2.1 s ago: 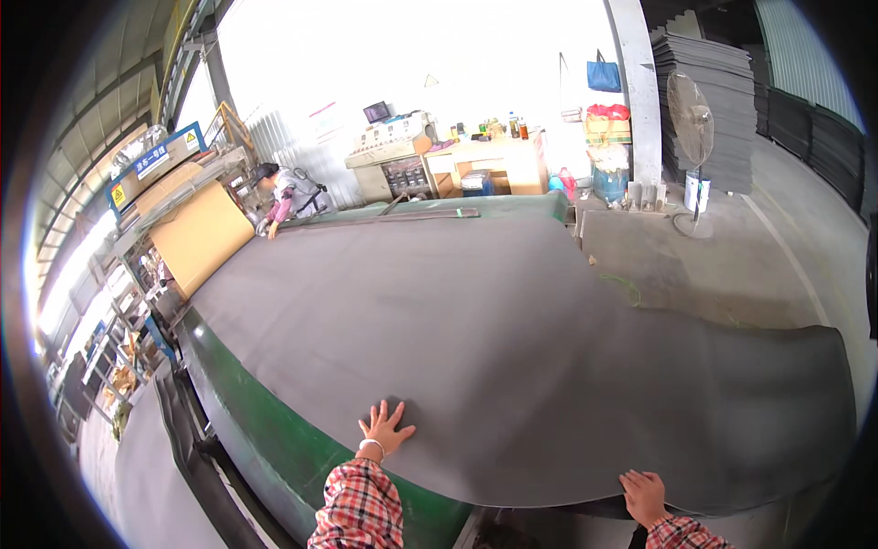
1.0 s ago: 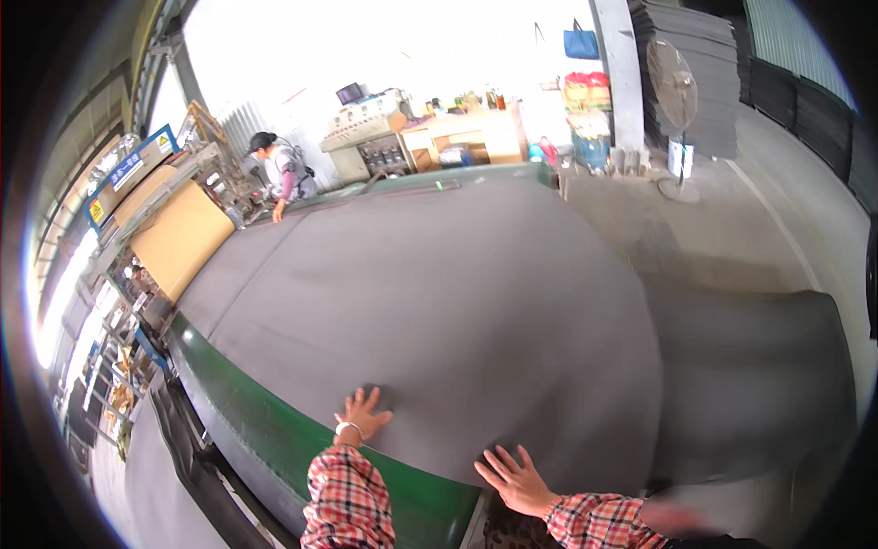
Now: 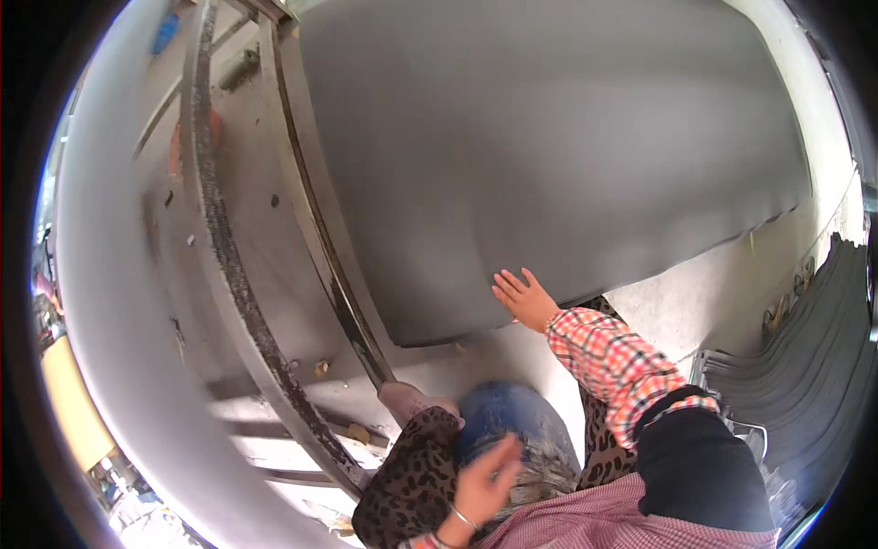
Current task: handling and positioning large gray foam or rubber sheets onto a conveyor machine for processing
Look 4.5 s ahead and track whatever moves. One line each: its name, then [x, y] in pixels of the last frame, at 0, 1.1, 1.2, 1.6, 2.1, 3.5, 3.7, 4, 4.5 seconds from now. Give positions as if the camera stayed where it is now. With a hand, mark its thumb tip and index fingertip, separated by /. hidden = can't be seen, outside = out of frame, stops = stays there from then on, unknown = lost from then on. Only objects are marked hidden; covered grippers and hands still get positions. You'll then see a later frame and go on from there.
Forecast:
large gray foam sheet: [549, 151] [586, 96] [608, 83] [660, 103] [822, 118] [96, 346] [102, 346] [133, 297] [169, 232]
large gray foam sheet: hidden [563, 126] [567, 114] [593, 113] [477, 200] [543, 7] stops
left hand: [510, 461]/[504, 439] [369, 212]/[325, 192] [321, 239]/[282, 225] [322, 297]/[296, 295] unknown
right hand: [517, 317]/[498, 285] [581, 293]/[577, 259] [586, 284]/[582, 257] [585, 289]/[587, 256] [666, 290]/[676, 241] [204, 470]/[182, 456] [188, 470]/[162, 461] [491, 330]/[508, 245] [561, 150]/[554, 163]

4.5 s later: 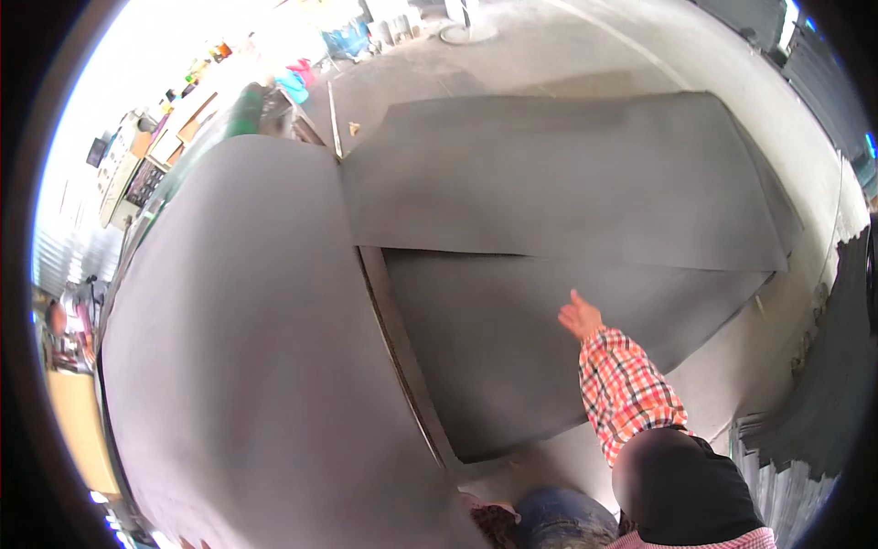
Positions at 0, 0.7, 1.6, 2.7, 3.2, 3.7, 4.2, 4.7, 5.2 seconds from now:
large gray foam sheet: [240, 343] [114, 475] [114, 475] [114, 475] [114, 475] [114, 475] hidden hidden hidden
large gray foam sheet: [562, 178] [529, 198] [98, 350] [165, 516] [166, 501] hidden [228, 381] hidden hidden
large gray foam sheet: [535, 329] [535, 329] [535, 329] [535, 329] [535, 329] [535, 329] [535, 329] [535, 329] [560, 283]
left hand: [210, 548]/[192, 541] [376, 272]/[379, 303] [107, 415]/[111, 414] [259, 541]/[259, 532] [283, 524]/[280, 516] [277, 542]/[238, 536] [253, 544]/[236, 526] outside/[473, 548] [444, 433]/[450, 442]
right hand: [570, 291]/[568, 301] [632, 253]/[637, 258] [753, 280]/[734, 271] [612, 435]/[579, 429] [541, 493]/[506, 478] outside/[426, 543] [565, 455]/[568, 448] [541, 424]/[528, 407] [551, 416]/[551, 413]

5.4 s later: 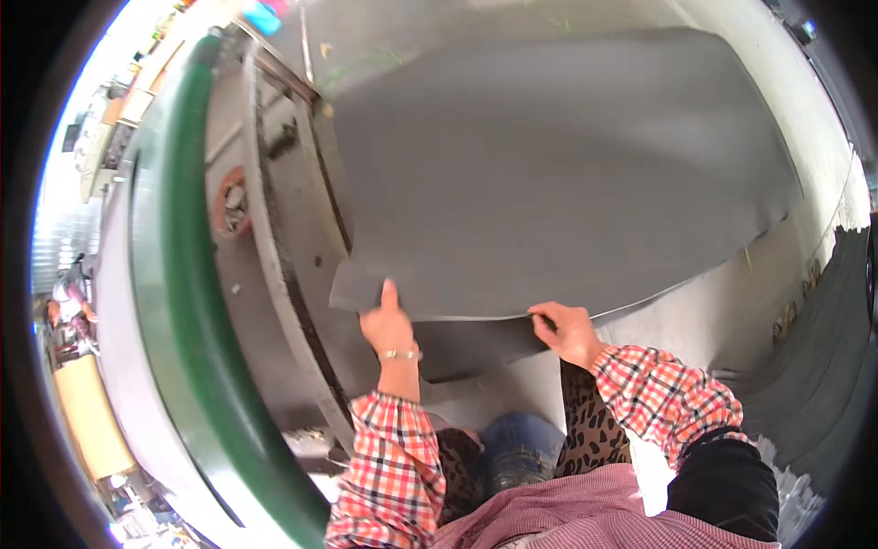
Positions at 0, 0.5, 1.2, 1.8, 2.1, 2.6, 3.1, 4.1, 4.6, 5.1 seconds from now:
large gray foam sheet: [556, 178] outside [151, 360] [187, 358] [173, 366] [190, 386] [232, 342] [118, 329] stops
large gray foam sheet: [480, 346] [480, 346] [480, 346] [480, 346] [480, 346] [480, 346] [480, 346] [546, 181] [726, 119] hidden

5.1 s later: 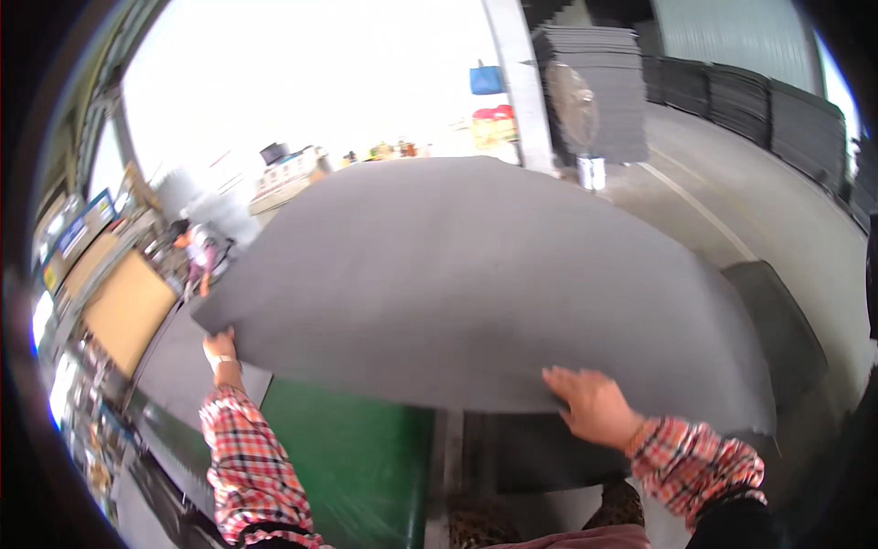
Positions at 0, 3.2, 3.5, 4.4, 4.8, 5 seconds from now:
large gray foam sheet: [185, 364] [335, 379] [302, 365] [213, 355] stops
large gray foam sheet: [480, 281] [572, 397] [549, 382] [489, 385] [485, 374] [466, 368]
left hand: [229, 326]/[227, 337] [241, 486]/[233, 484] [269, 455]/[243, 454] [389, 487]/[360, 482] [369, 463]/[343, 464] [371, 456]/[345, 458]
right hand: [564, 408]/[550, 373] [662, 399]/[658, 400] [740, 363]/[734, 362] [738, 347]/[729, 345] [749, 345]/[741, 343] [754, 341]/[746, 339]

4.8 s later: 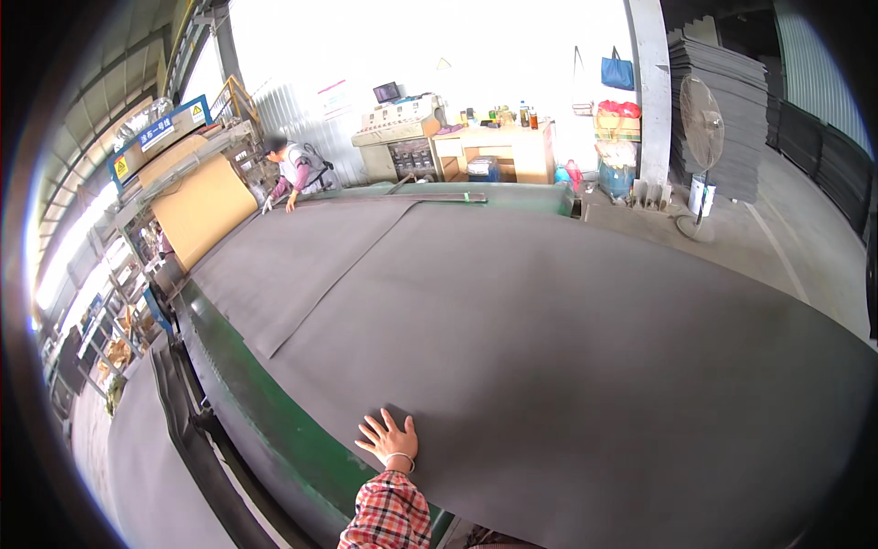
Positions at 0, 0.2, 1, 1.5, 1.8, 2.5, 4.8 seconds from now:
large gray foam sheet: [562, 364] [542, 346] [483, 313] [459, 317] [484, 343] [225, 256] [225, 256]
large gray foam sheet with a small tear: [714, 357] [714, 357] [714, 357] [714, 357] [714, 357] [714, 357] [451, 334]
left hand: [411, 419]/[383, 411] [416, 412]/[387, 406] [368, 380]/[344, 377] [427, 407]/[414, 380] [375, 381]/[364, 360] [367, 379]/[360, 359] [400, 439]/[378, 397]
right hand: [799, 423]/[792, 418] [803, 421]/[797, 416] [820, 420]/[815, 417] [759, 445]/[752, 443] [657, 465]/[662, 483] [586, 514]/[590, 498] [624, 442]/[620, 441]

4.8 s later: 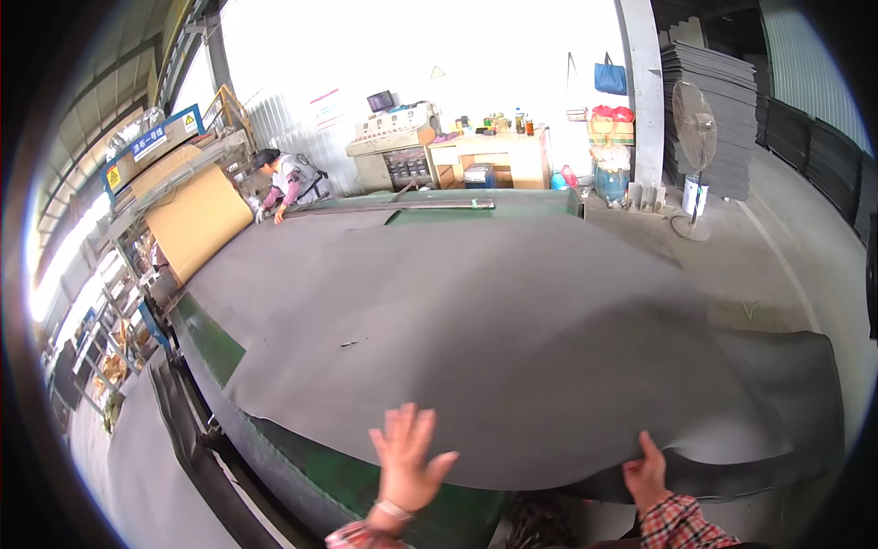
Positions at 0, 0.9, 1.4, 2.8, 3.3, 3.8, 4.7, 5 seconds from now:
large gray foam sheet with a small tear: [480, 343] [466, 325] [474, 339] [259, 268] stops
large gray foam sheet: [782, 398] [782, 398] [782, 398] [748, 351] [721, 301] [569, 323] [498, 338] [474, 331]
left hand: [438, 453]/[412, 412] [431, 418]/[415, 394] [389, 417]/[378, 393] [650, 348]/[639, 339] [392, 229]/[385, 221] [425, 435]/[400, 427] [405, 432]/[396, 430] [473, 441]/[445, 415]
right hand: [650, 433]/[644, 433] [582, 483]/[566, 488] [605, 468]/[601, 471] [703, 432]/[702, 430] [797, 435]/[786, 439] [697, 425]/[694, 425] [666, 477]/[657, 479] [633, 477]/[622, 478]

